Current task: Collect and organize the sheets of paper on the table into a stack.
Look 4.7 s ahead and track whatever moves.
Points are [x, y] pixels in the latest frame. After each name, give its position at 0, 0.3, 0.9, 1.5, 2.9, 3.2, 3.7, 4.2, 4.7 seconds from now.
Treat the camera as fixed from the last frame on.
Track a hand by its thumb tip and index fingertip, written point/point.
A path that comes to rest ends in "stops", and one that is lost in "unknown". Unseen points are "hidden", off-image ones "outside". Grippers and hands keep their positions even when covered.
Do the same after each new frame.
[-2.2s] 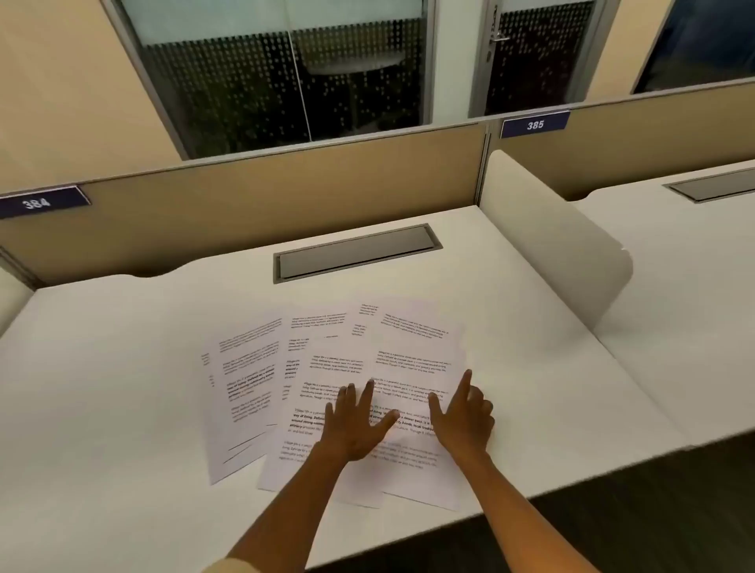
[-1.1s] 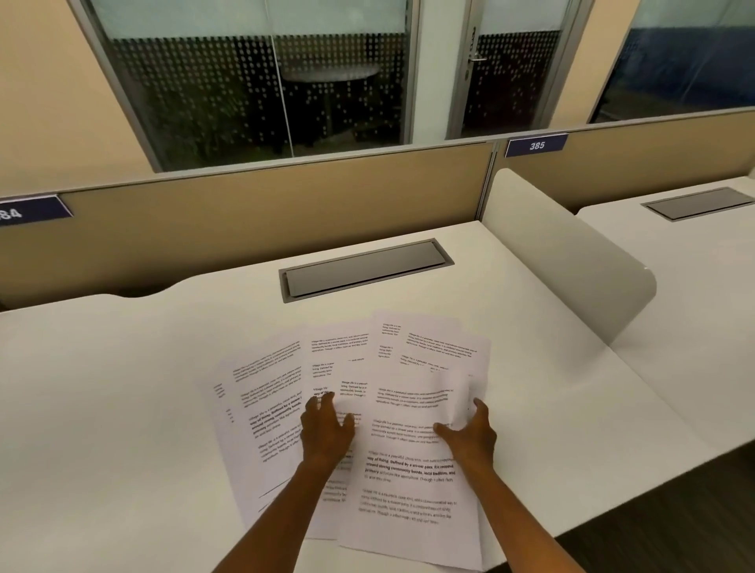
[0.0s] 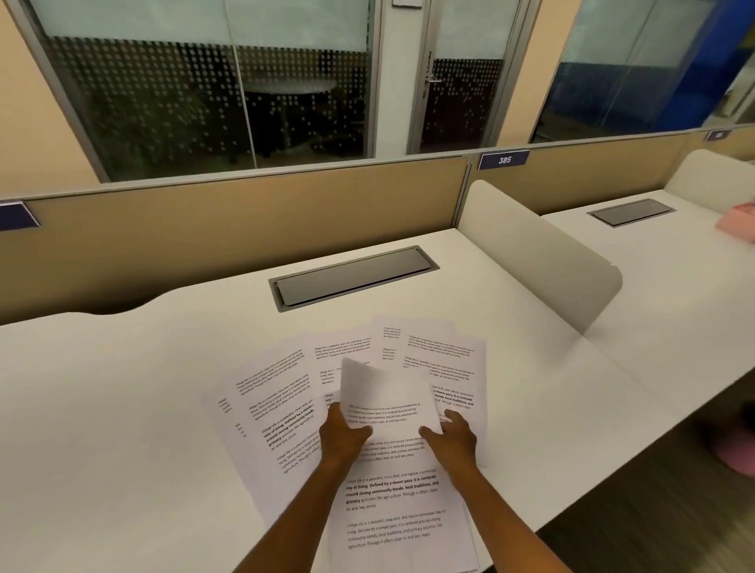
stack of printed white paper sheets: [389, 455] [388, 455] [384, 448] [385, 447] [429, 410] [424, 403] [421, 396] [411, 393] [396, 400]
left hand: [372, 429]/[348, 409] [375, 426]/[342, 406] [359, 423]/[339, 404] [354, 425]/[338, 406] [384, 362]/[369, 361] [396, 361]/[372, 360] [407, 361]/[381, 367] [390, 387]/[381, 372] [340, 384]/[332, 386]
right hand: [419, 427]/[445, 412] [417, 427]/[442, 412] [401, 424]/[419, 420] [404, 408]/[430, 402] [480, 385]/[485, 386] [461, 377]/[473, 378] [455, 365]/[457, 367] [431, 368]/[433, 364] [428, 376]/[431, 367]

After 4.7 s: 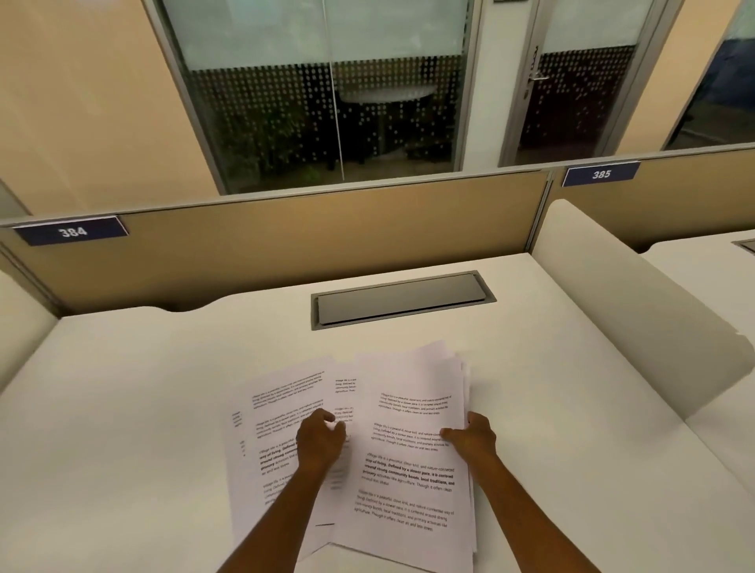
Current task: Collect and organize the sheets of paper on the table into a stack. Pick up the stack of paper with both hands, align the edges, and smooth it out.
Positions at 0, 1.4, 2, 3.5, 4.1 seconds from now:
stack of printed white paper sheets: [401, 455] [350, 463] [320, 461] [338, 358] [327, 349]
left hand: [342, 424]/[336, 423] [265, 448]/[248, 448] [274, 433]/[252, 441] [297, 359]/[294, 343] [279, 355]/[276, 342]
right hand: [443, 436]/[452, 424] [400, 433]/[398, 436] [357, 424]/[368, 417] [377, 346]/[393, 332] [369, 340]/[384, 324]

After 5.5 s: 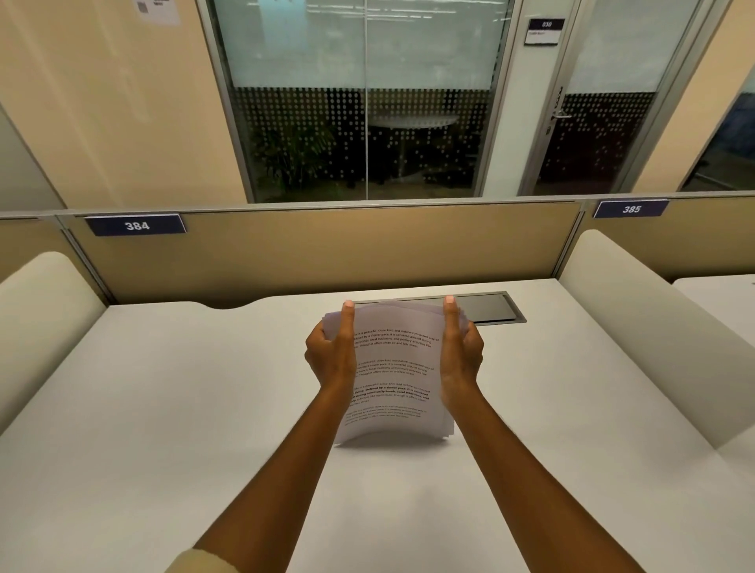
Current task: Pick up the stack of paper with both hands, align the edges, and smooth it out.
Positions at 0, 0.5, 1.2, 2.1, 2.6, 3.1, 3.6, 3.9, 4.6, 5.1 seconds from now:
stack of printed white paper sheets: [396, 372] [394, 371] [393, 371] [394, 368] [393, 365] [389, 379] [391, 378] [392, 375] [368, 345] [385, 353]
left hand: [343, 304]/[349, 325] [338, 306]/[347, 326] [343, 304]/[348, 327] [367, 338]/[355, 336] [358, 362]/[354, 352] [355, 386]/[347, 374] [353, 380]/[348, 371] [350, 377]/[349, 368] [352, 310]/[352, 313] [364, 320]/[347, 315]
right hand: [454, 303]/[441, 327] [448, 308]/[435, 332] [441, 308]/[438, 325] [417, 337]/[441, 331] [419, 373]/[432, 353] [417, 395]/[430, 373] [418, 398]/[432, 376] [419, 387]/[431, 370] [437, 356]/[446, 336] [442, 343]/[441, 335]

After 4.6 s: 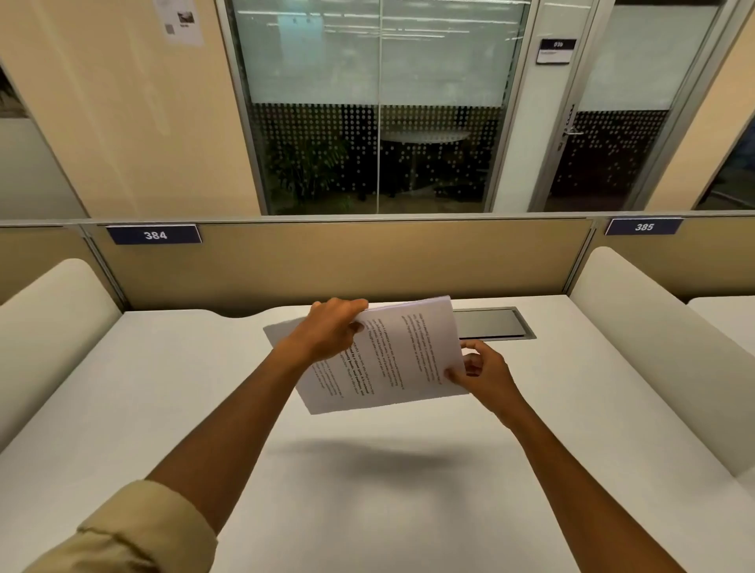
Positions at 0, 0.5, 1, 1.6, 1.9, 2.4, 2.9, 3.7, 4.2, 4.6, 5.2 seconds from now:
stack of printed white paper sheets: [375, 358] [393, 366] [397, 394] [391, 406] [391, 405] [391, 407] [401, 358] [411, 357] [423, 365] [410, 371] [404, 385]
left hand: [361, 323]/[360, 325] [373, 333]/[355, 328] [339, 384]/[335, 375] [334, 413]/[331, 400] [332, 422]/[329, 405] [330, 427]/[328, 408] [337, 343]/[340, 338] [380, 311]/[382, 309] [365, 337]/[352, 325] [366, 369]/[372, 365] [353, 400]/[359, 391]
right hand: [445, 371]/[454, 352] [450, 358]/[449, 351] [456, 385]/[456, 374] [447, 414]/[451, 401] [445, 418]/[450, 402] [447, 422]/[452, 404] [465, 380]/[471, 365] [441, 345]/[440, 340] [462, 352]/[460, 343] [449, 364]/[448, 355] [439, 388]/[441, 374]

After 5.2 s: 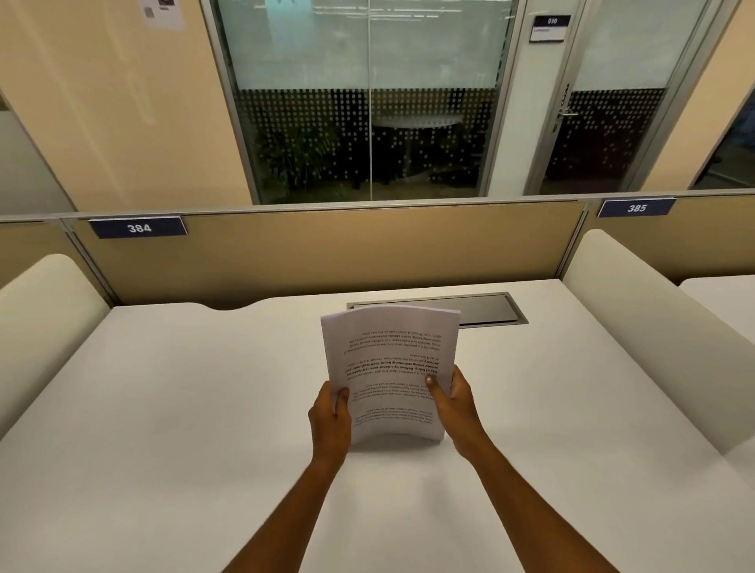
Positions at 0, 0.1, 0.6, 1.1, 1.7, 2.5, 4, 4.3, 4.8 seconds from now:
stack of printed white paper sheets: [393, 373] [393, 366] [388, 372] [389, 330] [376, 352] [394, 384] [386, 390] [385, 386] [381, 398]
left hand: [342, 389]/[348, 380] [339, 381]/[347, 373] [339, 390]/[344, 382] [330, 319]/[330, 326] [345, 317]/[344, 325] [324, 367]/[321, 364] [322, 404]/[323, 392] [323, 372]/[329, 369] [335, 351]/[342, 354]
right hand: [427, 376]/[429, 361] [427, 369]/[430, 355] [422, 384]/[425, 369] [442, 343]/[450, 324] [442, 352]/[445, 349] [453, 365]/[450, 358] [445, 395]/[450, 380] [448, 378]/[452, 368] [441, 401]/[439, 393]

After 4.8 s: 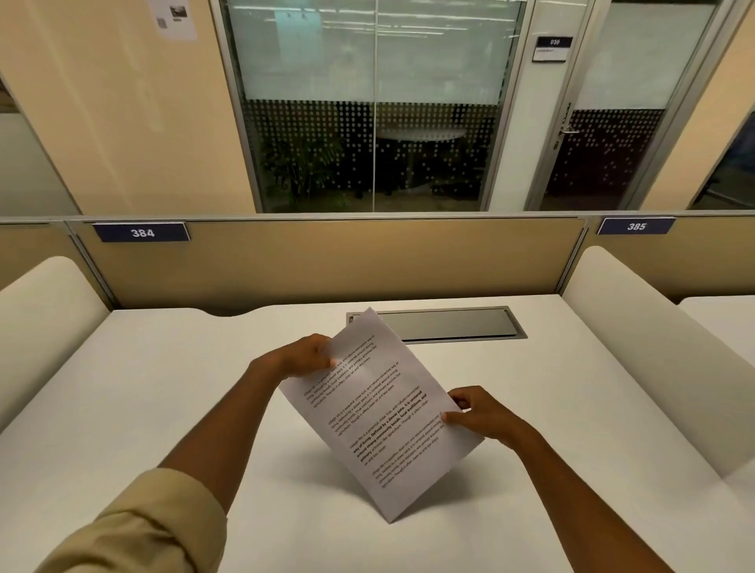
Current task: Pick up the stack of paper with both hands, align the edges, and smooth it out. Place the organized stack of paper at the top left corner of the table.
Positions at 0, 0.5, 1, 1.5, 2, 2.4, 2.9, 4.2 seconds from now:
stack of printed white paper sheets: [379, 411] [389, 412] [396, 387] [391, 400] [345, 421] [280, 416] [172, 405] [113, 347]
left hand: [334, 362]/[340, 365] [337, 344]/[321, 341] [361, 418]/[361, 412] [354, 436]/[355, 433] [304, 450]/[303, 450] [234, 442]/[235, 443] [120, 420]/[115, 417] [59, 371]/[72, 371]
right hand: [438, 416]/[437, 407] [448, 415]/[444, 410] [443, 412]/[441, 404] [436, 426]/[434, 420] [386, 440]/[386, 436] [332, 434]/[324, 434] [212, 428]/[215, 417] [133, 364]/[157, 358]

